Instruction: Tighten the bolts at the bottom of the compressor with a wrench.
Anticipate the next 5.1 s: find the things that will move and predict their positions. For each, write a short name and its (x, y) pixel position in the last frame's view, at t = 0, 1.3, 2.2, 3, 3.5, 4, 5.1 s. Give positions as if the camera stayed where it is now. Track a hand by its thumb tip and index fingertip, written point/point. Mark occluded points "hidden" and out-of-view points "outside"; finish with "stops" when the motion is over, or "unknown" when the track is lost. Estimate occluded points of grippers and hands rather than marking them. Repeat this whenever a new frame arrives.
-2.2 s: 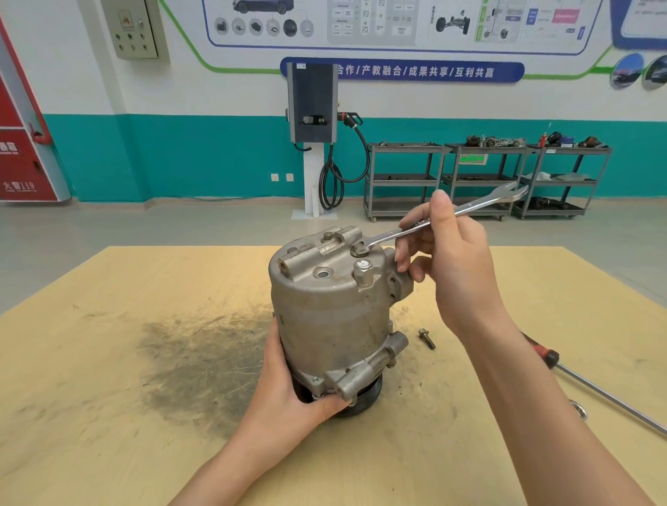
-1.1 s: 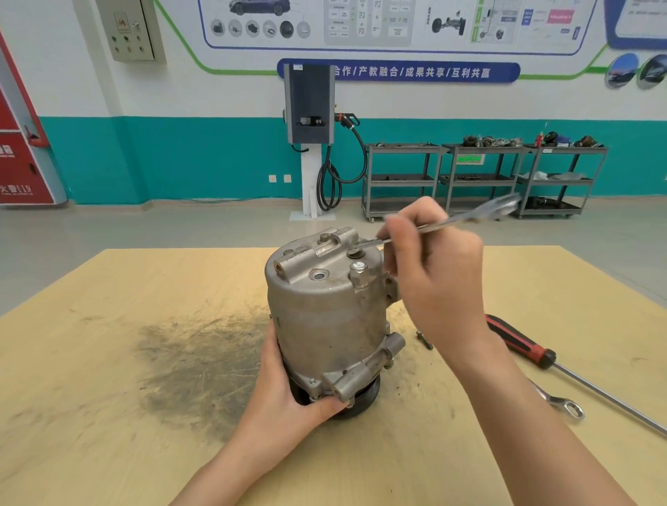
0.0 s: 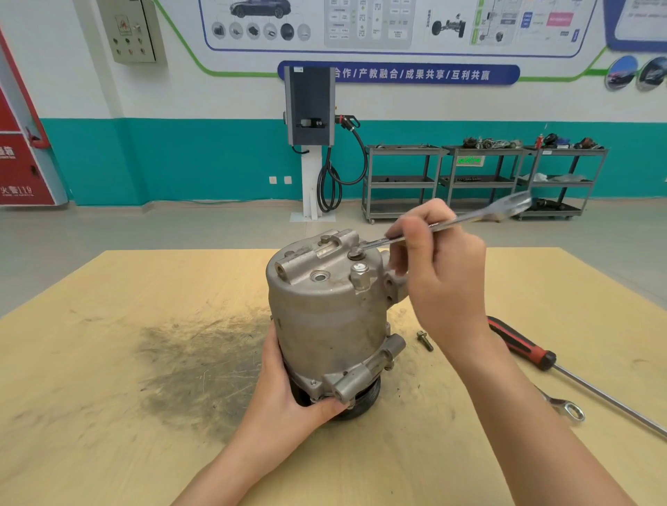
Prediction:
silver open-end wrench: (443, 224) (451, 222) (421, 241) (450, 216) (454, 216) (437, 221) (436, 223)
right hand: (409, 204)/(392, 234) (409, 201)/(391, 228) (380, 218)/(379, 240) (437, 192)/(404, 225) (432, 192)/(405, 226) (435, 196)/(400, 230) (437, 195)/(405, 227)

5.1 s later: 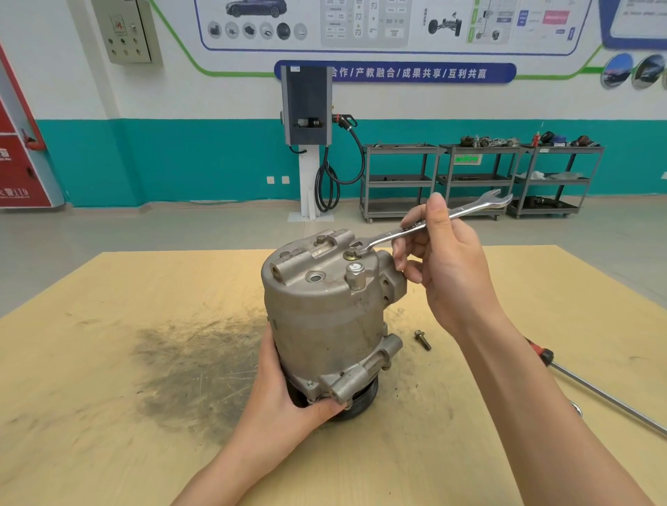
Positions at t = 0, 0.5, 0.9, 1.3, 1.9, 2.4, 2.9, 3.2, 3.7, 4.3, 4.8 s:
silver open-end wrench: (431, 222) (437, 221) (429, 224) (425, 225) (421, 229) (427, 231) (428, 231) (421, 231) (428, 231) (424, 229) (421, 230)

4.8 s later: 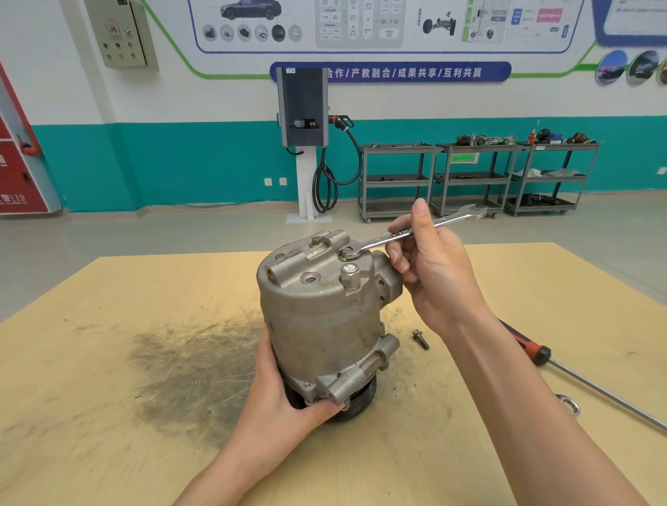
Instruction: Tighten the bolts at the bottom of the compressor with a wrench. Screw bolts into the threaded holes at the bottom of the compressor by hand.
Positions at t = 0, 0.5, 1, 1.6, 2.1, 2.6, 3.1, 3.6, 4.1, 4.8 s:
silver open-end wrench: (416, 230) (420, 231) (422, 233) (415, 233) (422, 234) (421, 233) (519, 236) (453, 305) (419, 334) (468, 228)
hex bolt with washer: (420, 339) (420, 339) (420, 339) (420, 339) (420, 339) (420, 339) (420, 339) (420, 339) (416, 301) (406, 222)
left hand: (343, 403)/(282, 315) (345, 402)/(281, 316) (344, 403)/(282, 313) (344, 403)/(282, 314) (345, 402)/(285, 316) (344, 402)/(284, 313) (359, 409)/(282, 314) (354, 438)/(235, 328) (335, 411)/(265, 307) (370, 410)/(265, 312)
right hand: (417, 200)/(388, 228) (421, 202)/(393, 232) (421, 205)/(391, 235) (419, 203)/(389, 229) (422, 206)/(392, 234) (428, 201)/(396, 230) (504, 211)/(479, 236) (434, 295)/(427, 307) (432, 344)/(413, 334) (415, 227)/(448, 219)

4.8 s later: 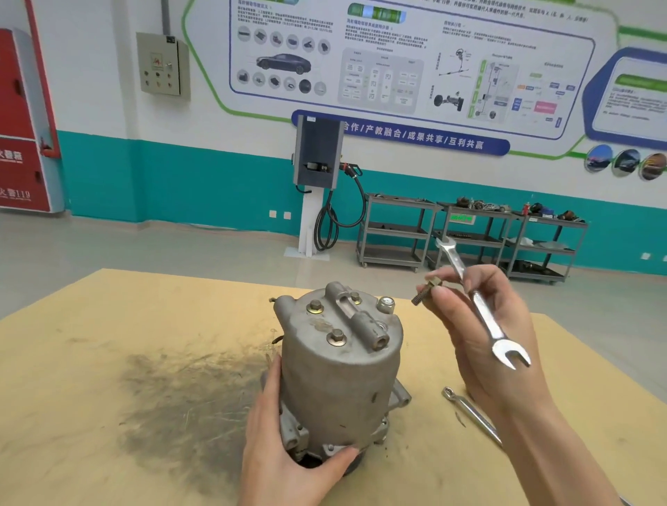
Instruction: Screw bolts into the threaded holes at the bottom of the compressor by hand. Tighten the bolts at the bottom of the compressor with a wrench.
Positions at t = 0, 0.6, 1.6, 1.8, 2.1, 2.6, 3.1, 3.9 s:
silver open-end wrench: (479, 303) (428, 320) (471, 288) (461, 308) (438, 328) (443, 330) (481, 306) (452, 300)
hex bolt with washer: (426, 290) (387, 309) (381, 322) stops
left hand: (369, 472)/(278, 354) (371, 476)/(272, 353) (360, 476)/(282, 359) (361, 479)/(283, 361) (359, 479)/(285, 370) stops
right hand: (430, 293)/(462, 291) (388, 310)/(412, 311) (477, 259)/(430, 274) (418, 285)/(417, 290) (381, 315)/(400, 308) (383, 311)/(404, 305) (437, 288)/(423, 281) (449, 268)/(418, 296)

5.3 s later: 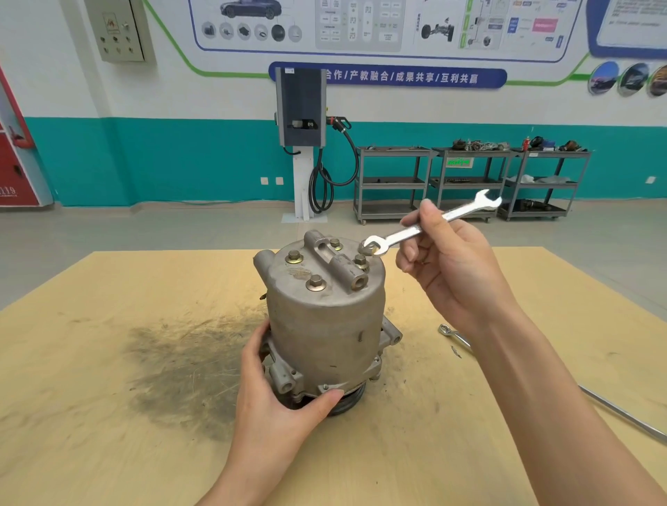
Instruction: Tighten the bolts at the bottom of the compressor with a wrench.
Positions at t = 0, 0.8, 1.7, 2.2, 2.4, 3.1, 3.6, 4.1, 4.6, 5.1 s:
silver open-end wrench: (430, 223) (453, 231) (424, 232) (455, 244) (445, 275) (425, 232) (449, 226) (417, 234) (452, 259) (423, 231)
right hand: (419, 204)/(402, 226) (415, 214)/(411, 238) (420, 209)/(396, 236) (407, 224)/(406, 247) (385, 248)/(387, 248) (426, 205)/(399, 232) (441, 203)/(405, 237) (419, 208)/(393, 236) (401, 229)/(389, 248) (424, 205)/(396, 237)

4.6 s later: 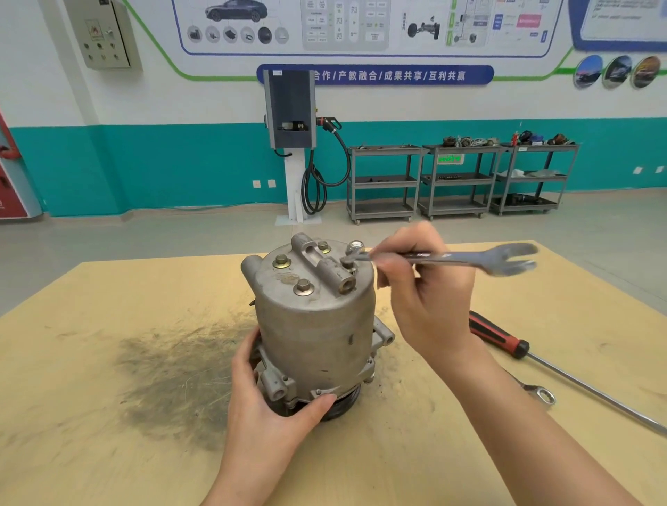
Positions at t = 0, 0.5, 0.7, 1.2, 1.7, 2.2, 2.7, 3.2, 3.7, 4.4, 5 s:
silver open-end wrench: (438, 258) (410, 230) (437, 229) (430, 222) (408, 234) (403, 235) (409, 228) (431, 224) (403, 238) (442, 237) (417, 226)
right hand: (385, 230)/(375, 249) (410, 204)/(384, 237) (403, 207)/(392, 239) (428, 201)/(394, 234) (408, 210)/(384, 238) (399, 213)/(382, 236) (404, 203)/(378, 235) (429, 203)/(398, 228) (402, 214)/(384, 237) (400, 218)/(391, 245) (418, 202)/(386, 234)

